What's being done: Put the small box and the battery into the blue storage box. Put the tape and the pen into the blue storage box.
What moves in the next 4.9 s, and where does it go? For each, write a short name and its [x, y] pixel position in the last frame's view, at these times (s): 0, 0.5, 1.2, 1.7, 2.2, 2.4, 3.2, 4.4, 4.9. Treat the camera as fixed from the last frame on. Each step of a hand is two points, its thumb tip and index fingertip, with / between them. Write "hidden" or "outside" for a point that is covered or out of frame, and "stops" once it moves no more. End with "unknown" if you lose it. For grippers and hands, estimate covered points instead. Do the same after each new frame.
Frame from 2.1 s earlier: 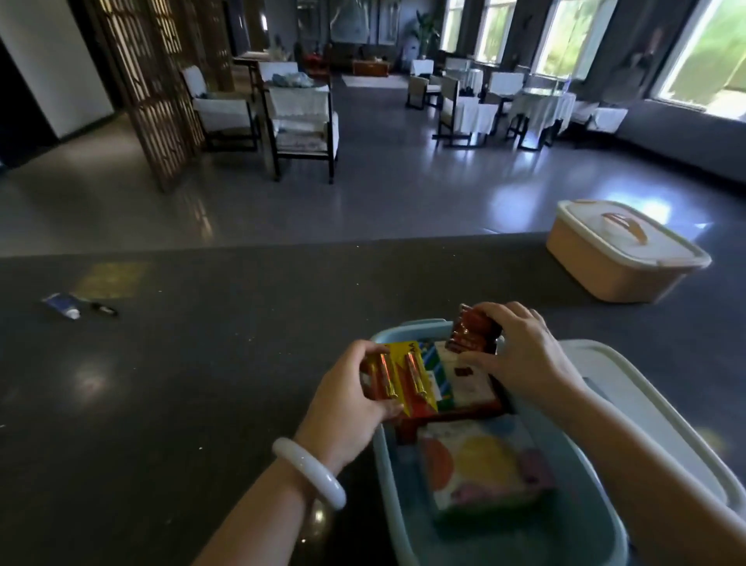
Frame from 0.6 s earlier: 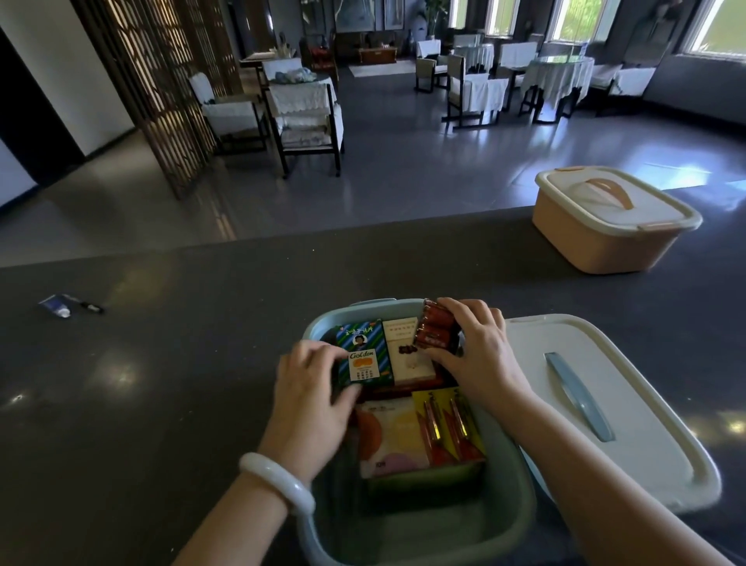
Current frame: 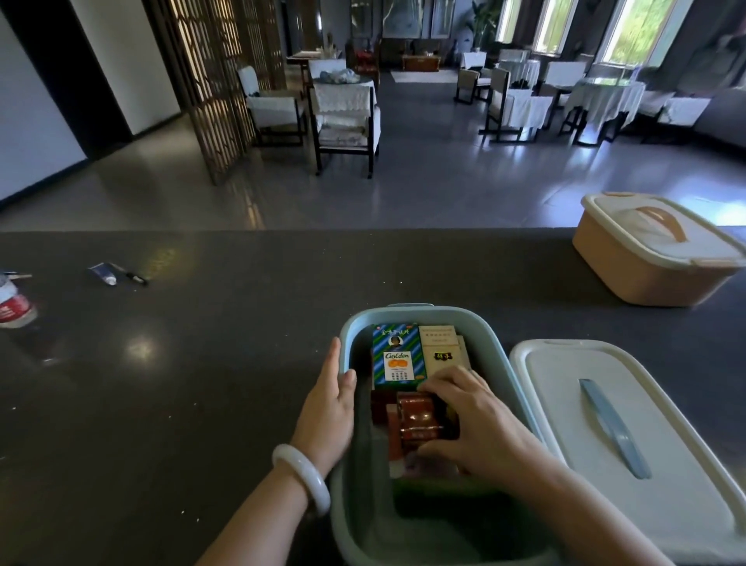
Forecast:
red tape roll: hidden hidden hidden hidden outside outside outside [54, 411] [225, 342]
left hand: [351, 370]/[337, 336] [350, 369]/[336, 334] [352, 370]/[338, 334] [357, 371]/[337, 333] [203, 389]/[206, 371] [82, 404]/[87, 388] outside outside [204, 340]/[210, 320]
right hand: [411, 448]/[412, 376] [414, 443]/[421, 375] [415, 444]/[424, 376] [419, 404]/[426, 361] [234, 367]/[232, 328] [116, 389]/[113, 353] outside [32, 447]/[79, 372] [235, 344]/[266, 297]

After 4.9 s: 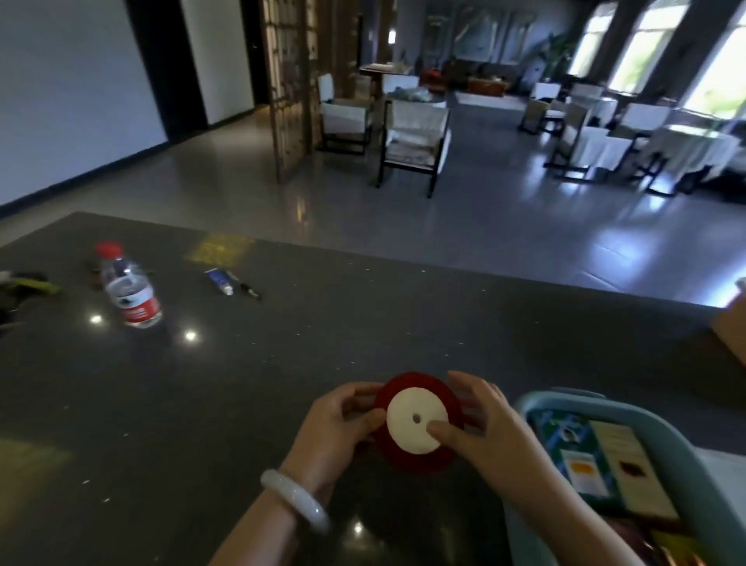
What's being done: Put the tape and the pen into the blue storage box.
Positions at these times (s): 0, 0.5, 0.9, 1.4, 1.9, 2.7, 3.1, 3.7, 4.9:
red tape roll: [416, 421] [653, 483] [598, 558] [568, 537] [555, 551] stops
small blue tube: [219, 280] [219, 280] [219, 280] [219, 280] [219, 280] [219, 280] [219, 280] [219, 280] [267, 352]
black pen: [244, 286] [244, 286] [244, 286] [244, 286] [244, 286] [244, 286] [244, 286] [244, 286] [288, 347]
left hand: [383, 410]/[387, 386] [545, 449]/[544, 432] [539, 463]/[525, 413] [532, 467]/[521, 415] [537, 472]/[521, 418] [533, 465]/[519, 416] [365, 425]/[357, 396] [230, 362]/[206, 338] [231, 372]/[210, 342]
right hand: [423, 424]/[444, 368] [689, 505]/[694, 496] [605, 549]/[630, 554] [548, 538]/[566, 535] [558, 565]/[546, 533] [561, 493]/[556, 468] [417, 416]/[413, 407] [272, 331]/[280, 325] [284, 376]/[272, 359]

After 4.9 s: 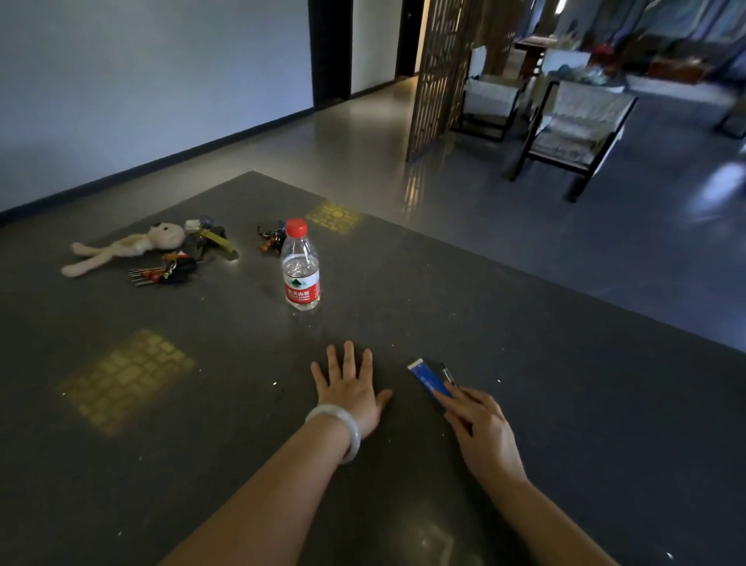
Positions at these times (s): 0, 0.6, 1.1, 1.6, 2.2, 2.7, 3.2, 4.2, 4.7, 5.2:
small blue tube: [429, 379] [440, 442] [446, 474] [730, 553] outside outside outside outside outside outside
black pen: [450, 378] [474, 428] [527, 443] outside outside outside hidden hidden hidden hidden
left hand: [388, 390]/[369, 347] [422, 434]/[434, 408] [438, 483]/[441, 470] outside outside outside outside outside outside outside
right hand: [449, 418]/[438, 392] [482, 456]/[482, 433] [550, 480]/[549, 469] outside outside outside outside outside outside outside

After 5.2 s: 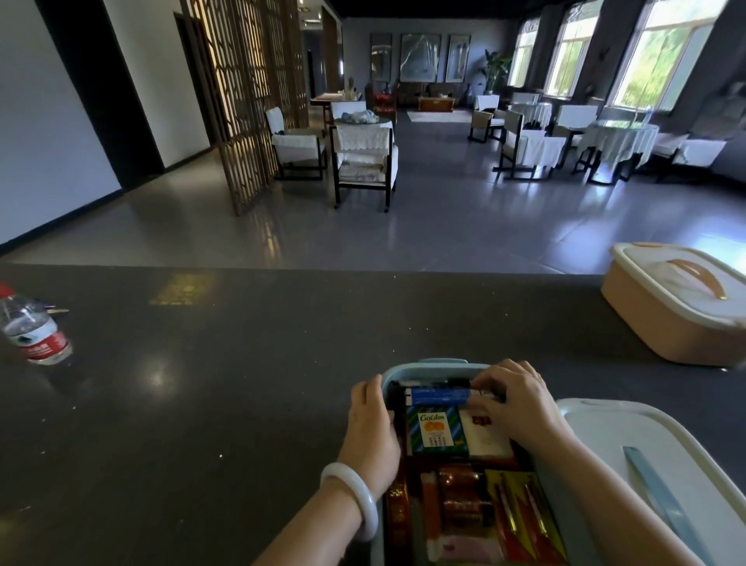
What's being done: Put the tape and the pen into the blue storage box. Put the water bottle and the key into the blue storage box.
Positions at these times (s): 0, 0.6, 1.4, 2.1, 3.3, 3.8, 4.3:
water bottle with red cap: [33, 328] [33, 328] [33, 328] [50, 363] [484, 517] outside outside
left hand: [397, 408]/[386, 368] [196, 428]/[200, 417] [37, 470]/outside [43, 471]/outside [433, 486]/[445, 445] [515, 559]/[509, 509] outside
right hand: [465, 398]/[469, 387] [294, 369]/[291, 371] [4, 372]/[63, 332] [13, 378]/[50, 346] outside/[461, 459] outside/[501, 527] outside/[475, 548]

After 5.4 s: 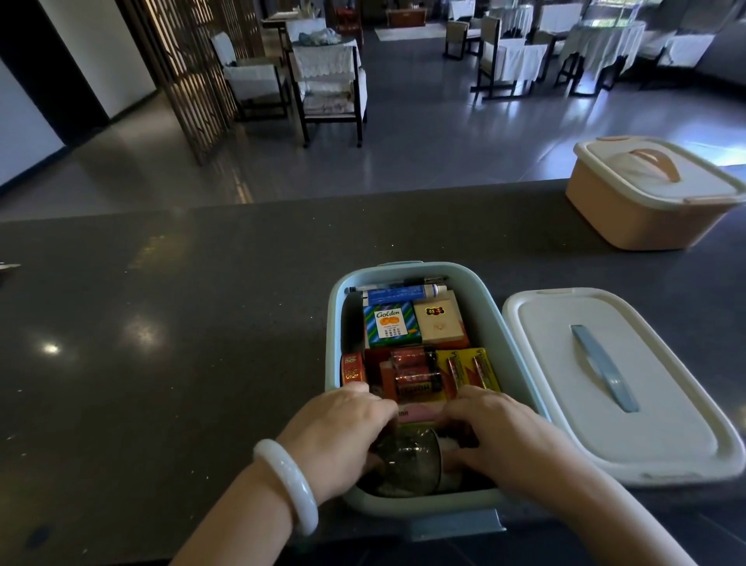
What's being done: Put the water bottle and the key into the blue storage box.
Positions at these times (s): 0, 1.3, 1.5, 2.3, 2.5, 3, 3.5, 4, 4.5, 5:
key bunch with blue keys and black strap: outside outside outside outside outside outside outside outside outside [11, 344]
left hand: [388, 445]/[403, 427] [203, 388]/[208, 364] [103, 394]/[108, 373] outside outside outside outside outside outside outside
right hand: [434, 450]/[425, 421] [255, 371]/[247, 350] [155, 391]/[156, 358] outside outside outside outside outside outside [15, 361]/[16, 348]

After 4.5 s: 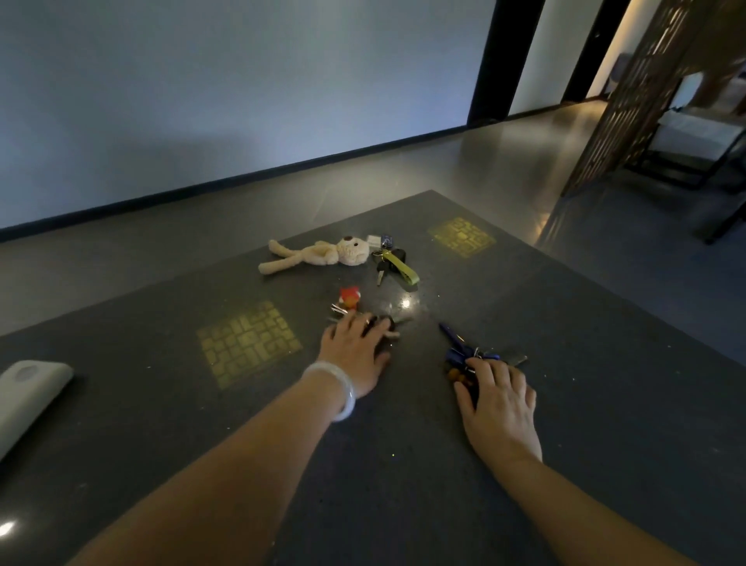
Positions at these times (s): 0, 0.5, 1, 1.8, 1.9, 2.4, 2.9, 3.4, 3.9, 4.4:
key bunch with blue keys and black strap: [472, 359] [538, 507] outside hidden hidden hidden hidden hidden hidden hidden
key bunch with red-orange charm: [364, 317] [409, 474] outside hidden hidden hidden hidden hidden hidden hidden
left hand: [388, 348]/[387, 312] [426, 531]/[449, 476] outside unknown
right hand: [460, 383]/[470, 359] [524, 526]/[524, 492] outside unknown

